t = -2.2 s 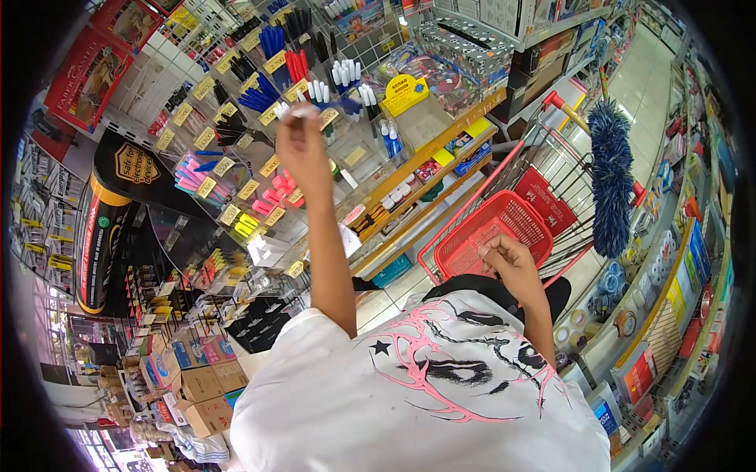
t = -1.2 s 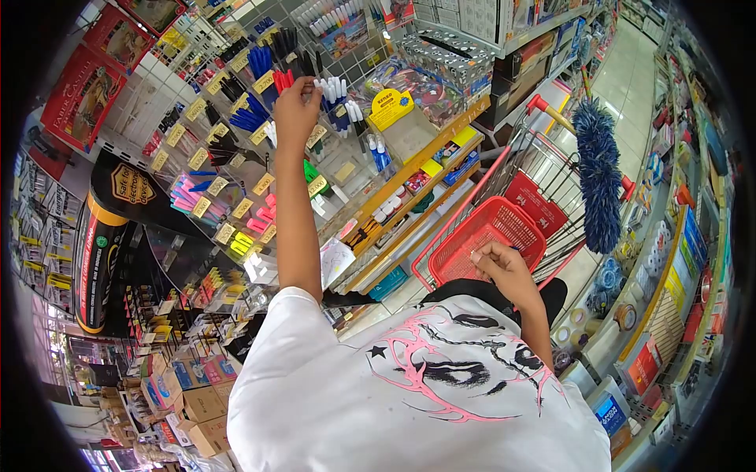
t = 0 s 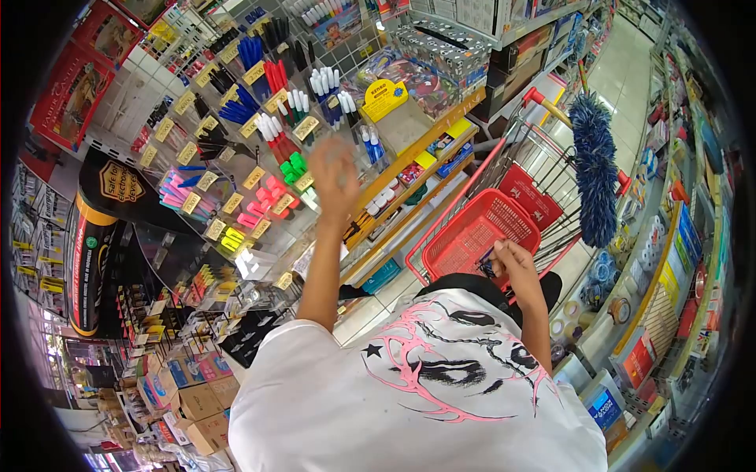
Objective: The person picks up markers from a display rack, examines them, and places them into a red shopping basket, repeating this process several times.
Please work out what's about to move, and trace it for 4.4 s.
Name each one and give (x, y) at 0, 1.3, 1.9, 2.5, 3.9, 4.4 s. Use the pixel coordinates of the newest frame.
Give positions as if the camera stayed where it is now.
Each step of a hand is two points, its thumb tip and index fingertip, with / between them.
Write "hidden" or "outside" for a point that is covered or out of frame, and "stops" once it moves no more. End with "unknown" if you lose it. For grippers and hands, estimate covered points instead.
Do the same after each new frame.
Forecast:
left hand: (345, 155)/(347, 142) (423, 258)/(415, 239) (423, 259)/(416, 240) (427, 257)/(415, 240) (426, 257)/(414, 240) (423, 266)/(409, 240)
right hand: (495, 246)/(492, 261) (477, 259)/(479, 264) (481, 254)/(491, 260) (482, 250)/(488, 254) (484, 238)/(481, 242) (499, 252)/(501, 246)

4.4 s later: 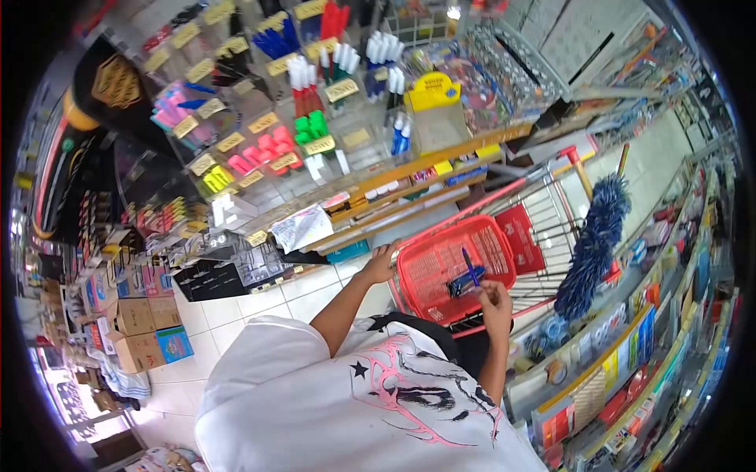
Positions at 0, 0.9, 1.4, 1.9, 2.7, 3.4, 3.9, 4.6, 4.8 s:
blue ballpoint pen: (470, 267) (441, 306) (424, 313) (437, 301) (227, 146) (179, 33) (196, 38) hidden hidden
left hand: (398, 267)/(393, 236) (445, 309)/(455, 291) (431, 314)/(441, 293) (436, 306)/(449, 285) (233, 154)/(200, 119) (178, 26)/(163, 9) (197, 42)/(196, 25) (303, 93)/(303, 84) (431, 261)/(437, 254)
right hand: (479, 290)/(483, 285) (463, 290)/(473, 282) (450, 292)/(455, 286) (465, 282)/(473, 269) (454, 318)/(462, 315) (457, 317)/(462, 317) (458, 317)/(462, 316) (458, 319)/(465, 324) (455, 320)/(463, 324)

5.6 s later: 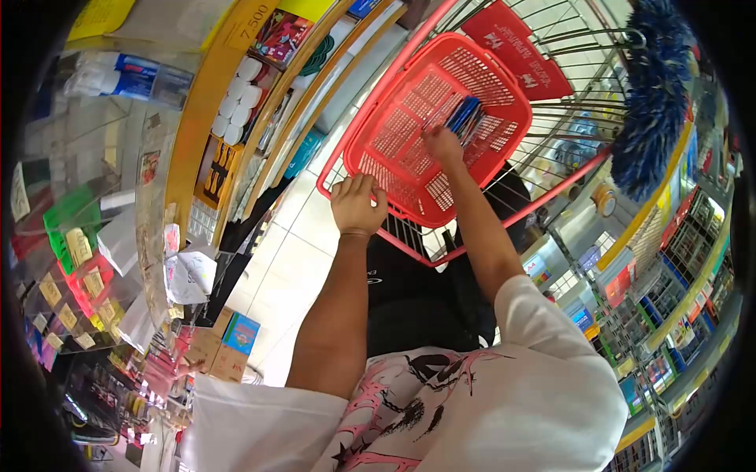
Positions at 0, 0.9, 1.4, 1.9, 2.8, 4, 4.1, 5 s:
orange pen with dark cap: hidden hidden hidden hidden hidden hidden (458, 122) (442, 119)
right hand: (423, 132)/(433, 136) (430, 140)/(435, 147) (430, 144)/(435, 154) (430, 143)/(430, 147) (451, 131)/(464, 129) (451, 124)/(458, 132) (450, 125)/(456, 132) (451, 121)/(447, 122)

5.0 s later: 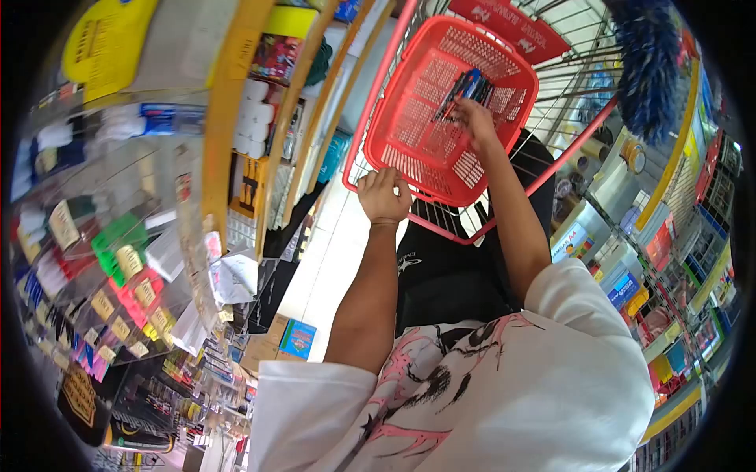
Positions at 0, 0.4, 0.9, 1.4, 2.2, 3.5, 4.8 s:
orange pen with dark cap: (450, 99) (474, 127) (359, 382) (393, 438) (401, 385) hidden (44, 337)
left hand: (398, 178)/(398, 178) (409, 185)/(405, 182) (252, 391)/(335, 354) (371, 417)/(385, 386) (399, 416)/(396, 391) unknown
right hand: (458, 99)/(456, 101) (485, 171)/(470, 123) (439, 398)/(408, 364) outside/(367, 459) (443, 399)/(412, 323) (501, 176)/(510, 159) (502, 178)/(510, 163)

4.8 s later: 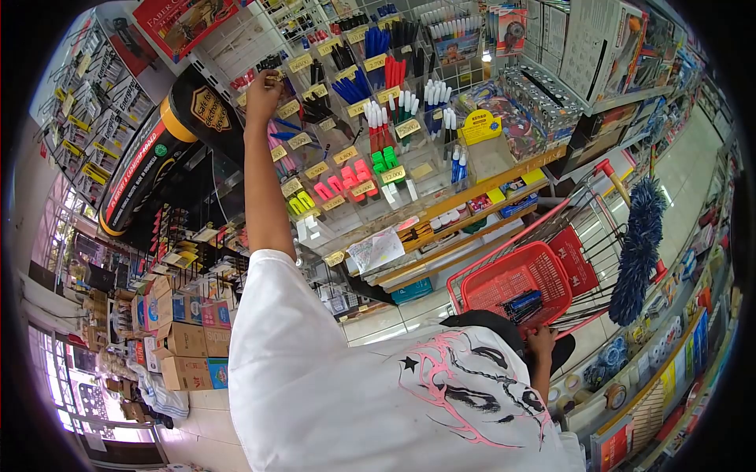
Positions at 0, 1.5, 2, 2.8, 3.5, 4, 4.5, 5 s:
clear pen with black tip: hidden hidden hidden hidden (520, 299) (534, 290) (508, 275) (507, 272)
left hand: (278, 83)/(278, 74) (433, 174)/(437, 158) (478, 298)/(481, 285) (473, 299)/(473, 297) (475, 300)/(474, 298) (515, 285)/(520, 295) (503, 286)/(506, 286) (503, 283)/(504, 282)
right hand: (526, 331)/(534, 328) (521, 336)/(534, 332) (528, 335)/(537, 323) (516, 306)/(515, 313) (522, 299)/(522, 305) (555, 286)/(555, 280) (534, 252)/(533, 235) (524, 257)/(531, 234)

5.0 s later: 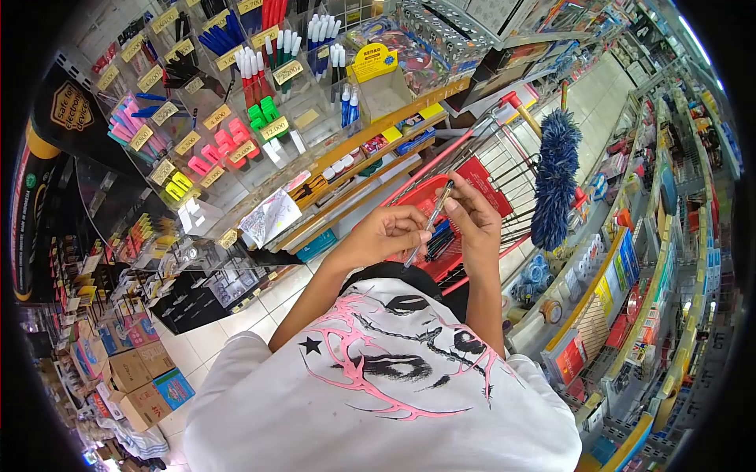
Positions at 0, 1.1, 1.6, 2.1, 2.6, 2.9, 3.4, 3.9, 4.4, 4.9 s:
clear pen with black tip: (430, 222) (424, 241) (325, 185) (74, 88) (93, 89) (95, 92) (95, 92) hidden hidden hidden
left hand: (428, 237)/(428, 234) (428, 256)/(422, 253) (335, 193)/(330, 180) unknown
right hand: (447, 203)/(451, 176) (432, 220)/(439, 197) (457, 209)/(447, 205) (436, 275)/(440, 271) stops

